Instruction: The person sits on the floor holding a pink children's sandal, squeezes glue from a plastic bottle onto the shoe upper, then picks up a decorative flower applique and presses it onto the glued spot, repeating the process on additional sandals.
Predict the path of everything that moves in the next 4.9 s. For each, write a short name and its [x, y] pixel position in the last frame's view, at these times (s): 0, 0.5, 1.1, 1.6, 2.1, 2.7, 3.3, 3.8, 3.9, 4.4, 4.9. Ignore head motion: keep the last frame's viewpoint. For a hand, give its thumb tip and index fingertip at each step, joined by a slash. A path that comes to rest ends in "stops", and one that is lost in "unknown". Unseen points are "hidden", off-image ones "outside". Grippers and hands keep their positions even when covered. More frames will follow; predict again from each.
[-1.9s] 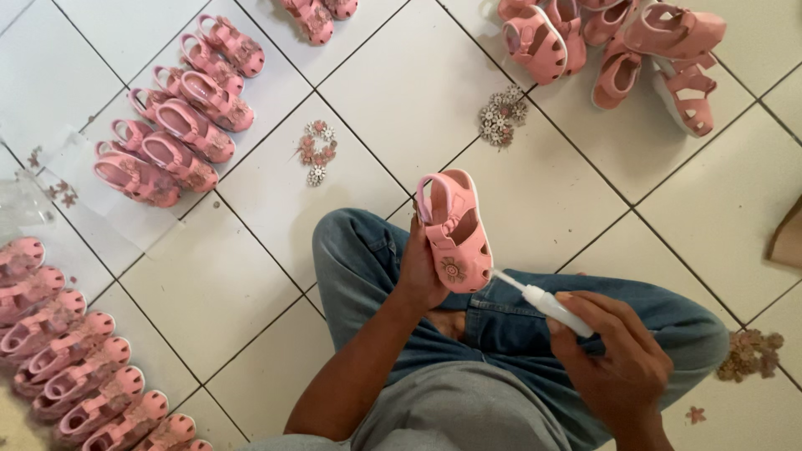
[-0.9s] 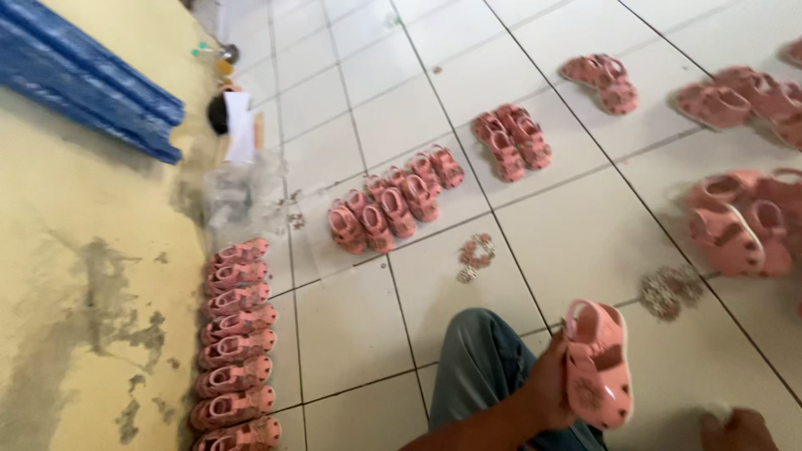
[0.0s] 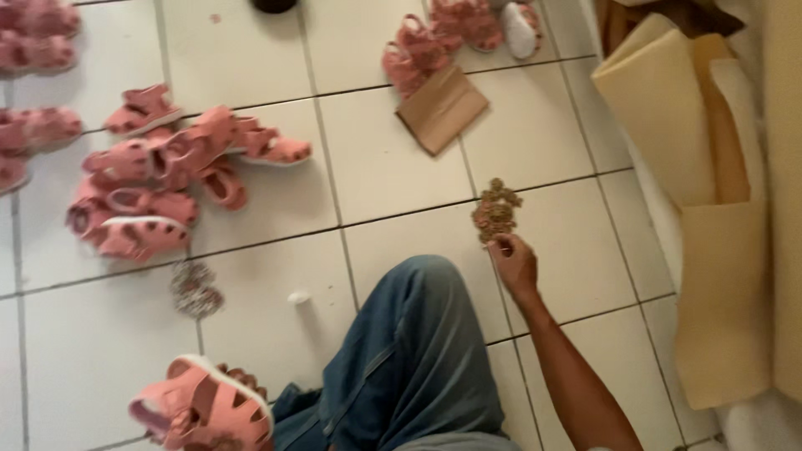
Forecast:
pink children's sandal: [203, 407] [217, 375] [260, 366] [252, 385] [228, 418] [220, 432] [207, 446] outside outside outside outside
brownish-pink flower applique: hidden hidden [503, 191] [417, 218] [284, 362] [265, 399] [282, 370] hidden hidden hidden hidden
left hand: [166, 390]/[180, 359] [171, 348]/[179, 326] [233, 368]/[256, 342] [208, 401]/[229, 366] [186, 442]/[210, 398] outside/[200, 415] outside/[182, 439] outside outside outside outside
right hand: [485, 234]/[493, 228] [503, 181]/[511, 173] [497, 174]/[493, 175] [405, 204]/[399, 199] [270, 380]/[266, 377] [247, 421]/[250, 419] [264, 384]/[267, 377] [190, 427]/[186, 413] outside/[139, 447] outside outside

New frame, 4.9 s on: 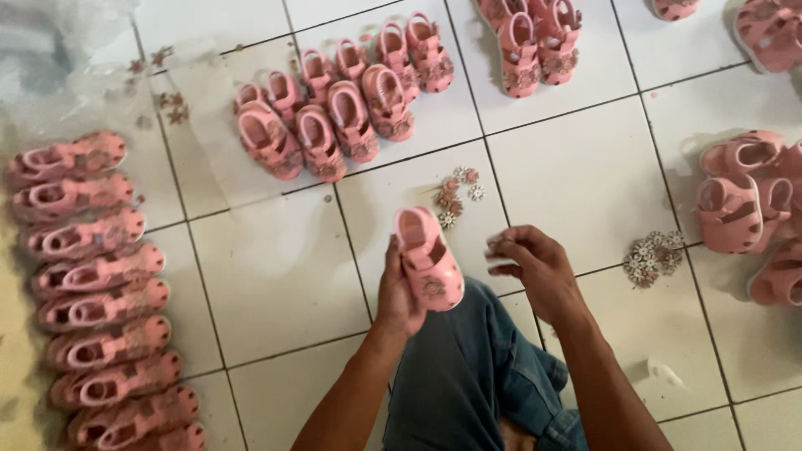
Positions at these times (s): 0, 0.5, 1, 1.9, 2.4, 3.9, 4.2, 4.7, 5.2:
pink children's sandal: [429, 258] [454, 287] [478, 307] [500, 324] [502, 322] [543, 366] [532, 349] [537, 342] [547, 353]
pink flower applique with white back: [494, 243] [493, 311] [516, 330] [516, 349] [516, 350] [531, 383] [524, 369] [537, 373] [540, 385]
left hand: [392, 241]/[423, 234] [417, 263]/[460, 265] [440, 279]/[480, 279] [463, 291]/[509, 302] [467, 290]/[511, 302] [540, 314]/[557, 341] [525, 308]/[553, 324] [517, 302]/[551, 317] [532, 310]/[562, 331]
right hand: [504, 242]/[499, 241] [516, 323]/[505, 318] [535, 354]/[528, 347] [545, 366]/[538, 368] [542, 365]/[539, 365] [545, 412]/[541, 392] [571, 432]/[571, 389] [565, 397]/[567, 390] [565, 403]/[584, 380]

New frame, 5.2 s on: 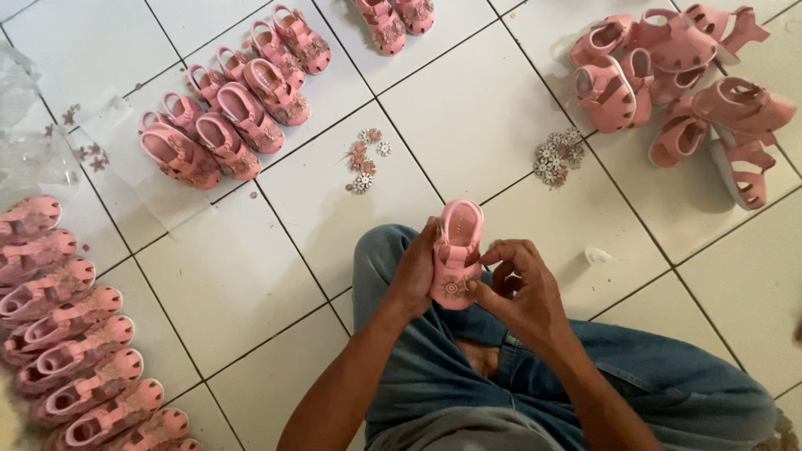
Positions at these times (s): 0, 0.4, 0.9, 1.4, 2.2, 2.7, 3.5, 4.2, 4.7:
pink children's sandal: [457, 254] [465, 266] [473, 292] [473, 289] [453, 254] [397, 230] [445, 219] [436, 219] [435, 220]
white plastic glue bottle: [595, 256] [595, 256] [595, 256] [595, 256] [595, 256] [595, 256] [564, 277] [522, 278] [520, 279]
pink flower applique with white back: [467, 288] [466, 300] [467, 322] [470, 321] [518, 323] stops
left hand: [432, 220]/[466, 231] [447, 226]/[475, 242] [465, 248]/[484, 271] [466, 247]/[486, 269] [431, 222]/[459, 223] [370, 214]/[397, 207] [412, 200]/[441, 190] [400, 200]/[430, 188] [401, 199]/[435, 191]
right hand: [472, 284]/[483, 260] [472, 306]/[475, 283] [473, 324]/[479, 324] [469, 325]/[476, 323] [506, 280]/[509, 271] [547, 310]/[566, 301] [560, 287]/[566, 268] [526, 291]/[535, 266] [524, 294]/[535, 269]

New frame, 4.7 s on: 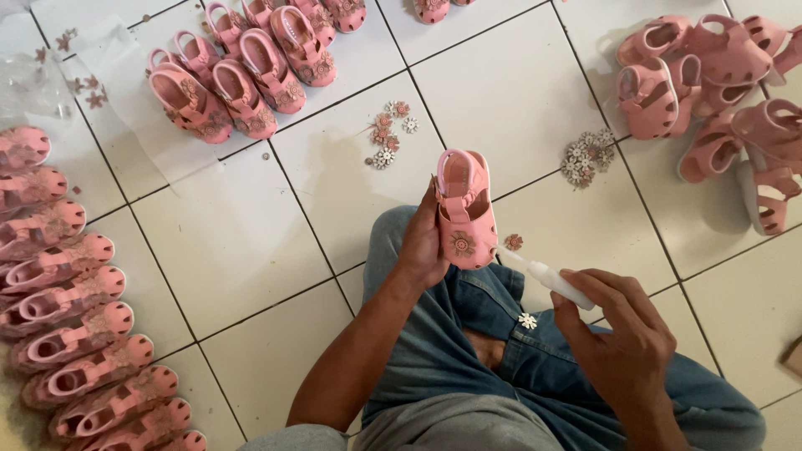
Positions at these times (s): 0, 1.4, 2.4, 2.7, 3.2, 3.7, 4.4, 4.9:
pink children's sandal: [465, 209] [435, 208] [445, 218] [458, 223] [473, 225] [479, 225] [482, 227] [488, 232]
white plastic glue bottle: [559, 284] [593, 243] stops
pink flower applique with white back: [528, 321] [528, 321] [549, 283] [527, 294] [517, 270] [514, 264] stops
left hand: [433, 183]/[468, 179] [416, 197]/[434, 190] [425, 205]/[442, 200] [427, 202]/[454, 193] [438, 201]/[472, 193] [443, 202]/[477, 197] [445, 204]/[477, 198] [453, 204]/[494, 213]
right hand: [556, 299]/[572, 276] [584, 238]/[606, 235] [559, 285]/[541, 255] [534, 287]/[523, 275] [531, 272]/[522, 271] [528, 263]/[523, 270] [514, 264]/[515, 273] [510, 262]/[517, 280]

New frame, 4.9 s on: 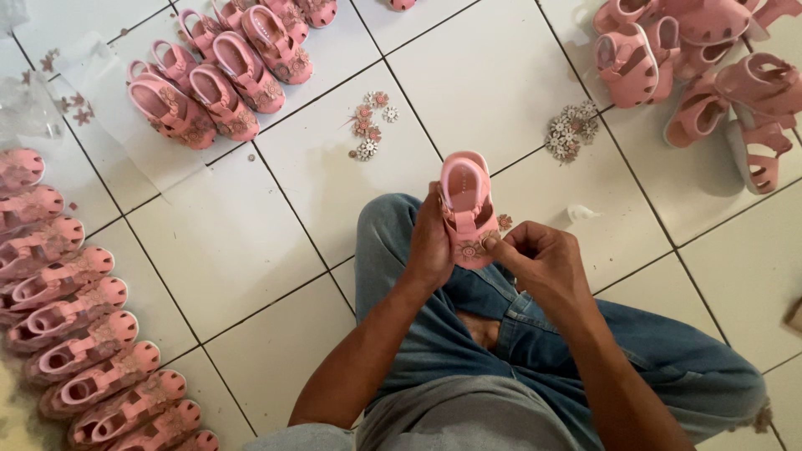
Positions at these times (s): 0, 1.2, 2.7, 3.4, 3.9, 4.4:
pink children's sandal: [469, 210] [479, 224] [492, 247] [491, 267] [485, 255] [468, 267]
pink flower applique with white back: [487, 241] [479, 258] [483, 284] hidden hidden hidden
left hand: [431, 186]/[473, 192] [453, 175]/[503, 194] [475, 185]/[514, 222] [486, 211]/[491, 252] [475, 209]/[494, 230] [460, 223]/[479, 242]
right hand: [490, 238]/[500, 255] [596, 253]/[573, 240] [484, 284]/[484, 284] [486, 303]/[486, 282] [470, 265]/[474, 259] [473, 303]/[465, 309]

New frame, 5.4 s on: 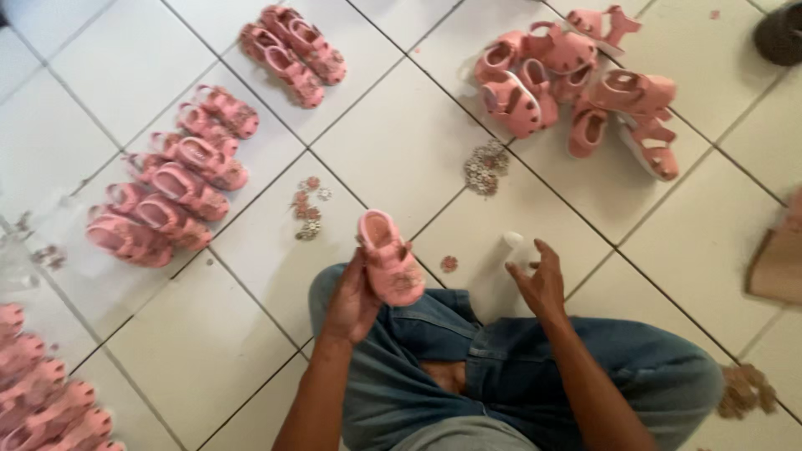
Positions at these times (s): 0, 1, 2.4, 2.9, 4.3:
white plastic glue bottle: [514, 242] [464, 288] [485, 291] [485, 291] [491, 288]
left hand: [358, 249]/[389, 238] [388, 283]/[379, 243] [379, 277]/[373, 247] [380, 278]/[372, 244] [386, 276]/[376, 246]
right hand: [505, 259]/[536, 231] [469, 301]/[466, 285] [486, 304]/[490, 281] [489, 307]/[490, 283] [493, 305]/[499, 282]

